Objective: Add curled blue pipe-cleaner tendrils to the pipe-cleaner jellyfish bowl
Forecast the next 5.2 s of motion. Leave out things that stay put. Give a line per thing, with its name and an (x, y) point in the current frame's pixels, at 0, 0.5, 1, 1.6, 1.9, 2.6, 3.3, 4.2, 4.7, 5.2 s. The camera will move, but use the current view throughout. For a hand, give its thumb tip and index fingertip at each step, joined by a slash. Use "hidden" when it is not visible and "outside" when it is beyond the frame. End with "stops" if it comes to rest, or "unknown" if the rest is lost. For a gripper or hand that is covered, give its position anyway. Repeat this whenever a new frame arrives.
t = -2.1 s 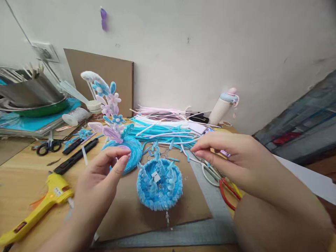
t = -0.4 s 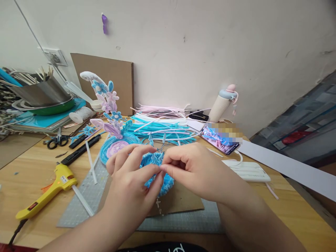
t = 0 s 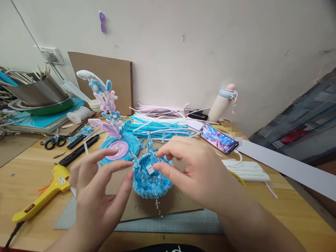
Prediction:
blue pipe-cleaner jellyfish bowl: (152, 178) (148, 175) (148, 175) (148, 175) (153, 176) (160, 178) (160, 178) (160, 178) (152, 174) (153, 172)
left hand: (127, 171)/(130, 166) (138, 168)/(143, 170) (138, 169)/(142, 171) (136, 170)/(139, 173) (129, 168)/(135, 165) (158, 155)/(158, 159) (157, 154)/(155, 160) (158, 154)/(159, 162) (123, 176)/(120, 163) (125, 185)/(126, 173)
right hand: (154, 165)/(158, 165) (144, 172)/(144, 175) (144, 172)/(140, 180) (142, 173)/(143, 182) (163, 151)/(156, 155) (163, 150)/(164, 156) (159, 148)/(164, 158) (161, 150)/(164, 162) (176, 137)/(175, 145) (173, 154)/(173, 158)

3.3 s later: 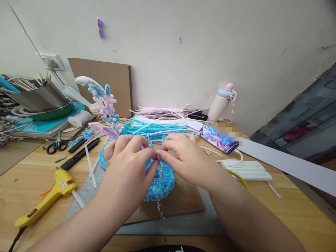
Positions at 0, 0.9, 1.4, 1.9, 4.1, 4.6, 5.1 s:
blue pipe-cleaner jellyfish bowl: (159, 180) (159, 180) (152, 177) (153, 174) (150, 172) stops
left hand: (156, 156)/(154, 162) (156, 156)/(158, 164) (123, 179)/(120, 166) (125, 188)/(126, 175) unknown
right hand: (157, 150)/(163, 160) (160, 152)/(163, 164) (175, 138)/(174, 146) (172, 155)/(173, 160) (175, 164)/(175, 164) (176, 153)/(175, 149) (163, 162)/(164, 166)

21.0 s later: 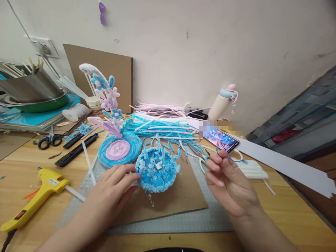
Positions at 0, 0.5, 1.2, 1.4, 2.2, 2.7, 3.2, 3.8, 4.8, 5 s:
blue pipe-cleaner tendril with wavy stem: (223, 153) (260, 173) (194, 176) (189, 169) (185, 164) (192, 170) (189, 166) (185, 163) (188, 160) (186, 158)
left hand: (134, 183)/(141, 179) (150, 192)/(158, 190) (127, 171)/(132, 169) (131, 172)/(136, 171) (134, 170)/(139, 171) (135, 172)/(139, 170) (153, 194)/(142, 156) (154, 193)/(142, 157) (157, 192)/(143, 157) (157, 190)/(143, 157)
right hand: (223, 158)/(221, 155) (223, 169)/(224, 166) (184, 178)/(175, 179) (182, 177)/(176, 181) (178, 175)/(172, 176) (178, 174)/(178, 177) (179, 175)/(178, 179) (179, 177)/(180, 184) (179, 174)/(180, 182) (178, 174)/(178, 178)

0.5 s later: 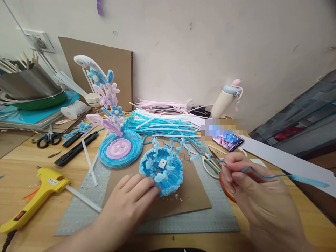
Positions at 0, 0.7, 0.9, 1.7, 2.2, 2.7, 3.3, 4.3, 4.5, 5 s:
blue pipe-cleaner tendril with wavy stem: (276, 176) (199, 176) (193, 169) (189, 164) (196, 171) (193, 166) (189, 163) (192, 160) (190, 157) (186, 156)
left hand: (153, 193)/(161, 191) (129, 171)/(134, 170) (132, 172)/(137, 172) (135, 171)/(140, 171) (137, 172)/(141, 170) (156, 195)/(143, 155) (157, 193)/(143, 157) (159, 193)/(145, 157) (160, 191)/(145, 156) (159, 190)/(146, 156)
right hand: (232, 171)/(233, 168) (188, 179)/(179, 180) (186, 177)/(179, 182) (181, 176)/(176, 177) (181, 174)/(182, 177) (182, 176)/(181, 179) (183, 177)/(183, 185) (182, 174)/(184, 182) stops

